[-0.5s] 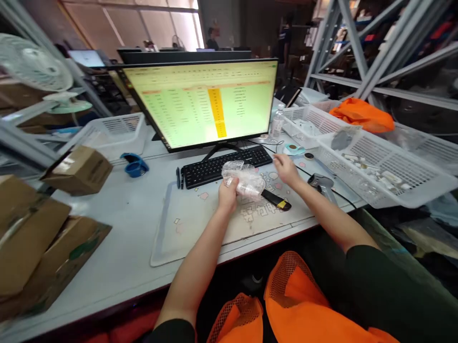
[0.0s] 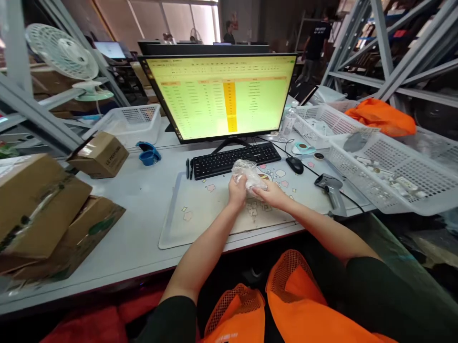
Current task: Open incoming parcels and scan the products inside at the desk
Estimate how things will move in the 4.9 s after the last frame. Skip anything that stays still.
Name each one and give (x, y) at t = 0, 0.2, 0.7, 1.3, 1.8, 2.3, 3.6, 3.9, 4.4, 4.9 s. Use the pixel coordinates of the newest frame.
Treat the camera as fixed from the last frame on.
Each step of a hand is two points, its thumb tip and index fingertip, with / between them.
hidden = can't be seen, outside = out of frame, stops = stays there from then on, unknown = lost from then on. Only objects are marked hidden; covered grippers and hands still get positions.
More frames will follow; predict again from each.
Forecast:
crumpled clear plastic wrap: (248, 175) (251, 174) (382, 130) hidden hidden hidden hidden hidden hidden hidden
left hand: (246, 174)/(243, 173) (253, 177)/(249, 176) (269, 192)/(264, 180) (268, 196)/(271, 189) (267, 194)/(270, 193) (269, 198)/(272, 196) (252, 178)/(254, 177) (220, 172)/(214, 166) stops
right hand: (250, 189)/(250, 187) (254, 189)/(254, 185) (378, 136)/(371, 145) (286, 161)/(287, 158) (289, 165)/(292, 157) (290, 166)/(292, 159) (290, 165)/(294, 157) (289, 165)/(291, 159) stops

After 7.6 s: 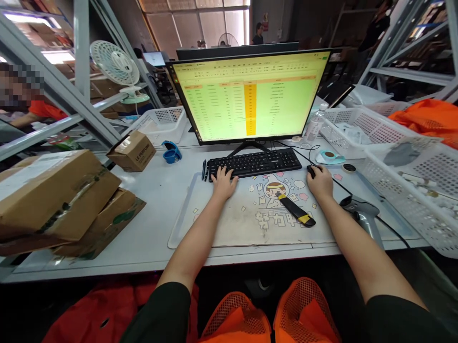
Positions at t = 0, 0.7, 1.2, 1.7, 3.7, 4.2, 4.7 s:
taped cardboard parcel with red side: (47, 198) (47, 198) (47, 198) (47, 198) (25, 203) (57, 199) (109, 203)
right hand: (309, 173)/(310, 167) (310, 173)/(311, 167) (308, 174)/(309, 168) (308, 174)/(310, 167) (316, 226)/(315, 218) (292, 223)/(288, 214) (142, 180)/(145, 186)

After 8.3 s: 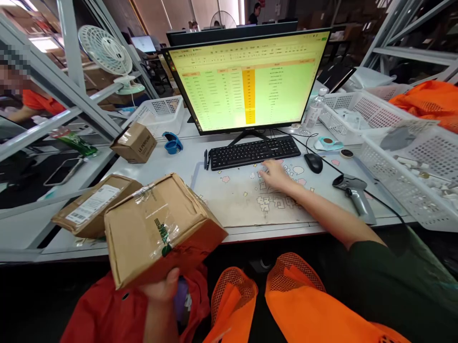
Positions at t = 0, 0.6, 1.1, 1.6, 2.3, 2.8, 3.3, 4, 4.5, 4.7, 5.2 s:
black and yellow utility knife: (295, 194) (295, 194) (295, 194) (284, 208) (257, 217) (266, 234) (298, 208) (246, 188) (274, 230) (269, 230) (261, 224)
taped cardboard parcel with red side: (162, 232) (188, 219) (216, 206) (201, 213) (201, 214) (219, 206) (228, 204) (195, 221) (212, 204) (210, 202) (210, 200)
left hand: (177, 261)/(142, 246) (157, 239)/(151, 219) (220, 190)/(209, 178) (225, 237)/(230, 216) (227, 237)/(229, 239) (235, 245)/(232, 245) (237, 245)/(233, 245) (170, 258)/(135, 240) (185, 209)/(179, 197) (232, 236)/(227, 225) (226, 230)/(226, 231)
right hand: (259, 172)/(259, 164) (210, 269)/(207, 252) (275, 202)/(272, 201) (289, 217)/(285, 204) (261, 224)/(257, 208) (276, 248)/(272, 228) (298, 216)/(300, 203) (252, 182)/(240, 186) (275, 242)/(273, 224) (274, 241)/(271, 224) (264, 234)/(261, 218)

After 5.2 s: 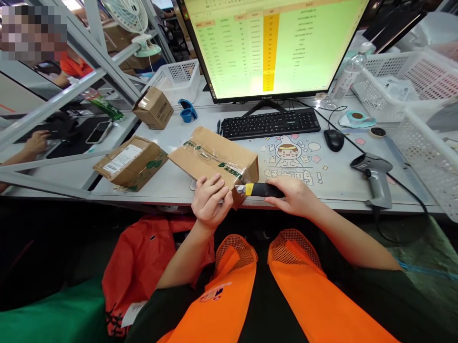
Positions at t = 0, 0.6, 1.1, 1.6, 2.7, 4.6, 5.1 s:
black and yellow utility knife: (262, 190) (259, 190) (307, 166) (288, 169) (289, 170) (314, 158) (346, 143)
taped cardboard parcel with red side: (216, 162) (216, 161) (217, 165) (264, 170) (262, 172) (265, 174) (271, 171)
left hand: (228, 190)/(228, 191) (227, 191)/(228, 192) (200, 182)/(188, 165) (249, 200)/(239, 182) (254, 200)/(243, 184) (275, 162)/(288, 127) (243, 177)/(236, 147)
right hand: (264, 199)/(263, 186) (263, 199)/(261, 186) (304, 171)/(305, 165) (295, 177)/(288, 160) (297, 179)/(296, 164) (316, 162)/(311, 159) (356, 137)/(356, 143)

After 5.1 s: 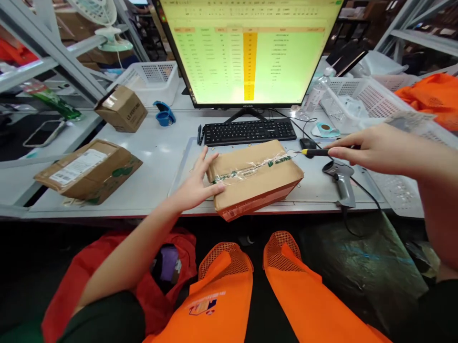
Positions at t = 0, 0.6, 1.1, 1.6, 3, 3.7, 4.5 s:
black and yellow utility knife: (318, 152) (220, 178) (248, 173) (339, 155) hidden (300, 173) hidden
left hand: (227, 185)/(219, 154) (231, 191)/(219, 160) (228, 192)/(219, 160) (233, 181)/(229, 162) (237, 133)/(240, 135) (246, 128)/(244, 127) (202, 194)/(183, 172)
right hand: (326, 148)/(326, 152) (226, 173)/(244, 175) (254, 172)/(266, 170) (337, 158)/(344, 157) (287, 178)/(299, 151) (275, 224)/(285, 209) (288, 174)/(292, 172)

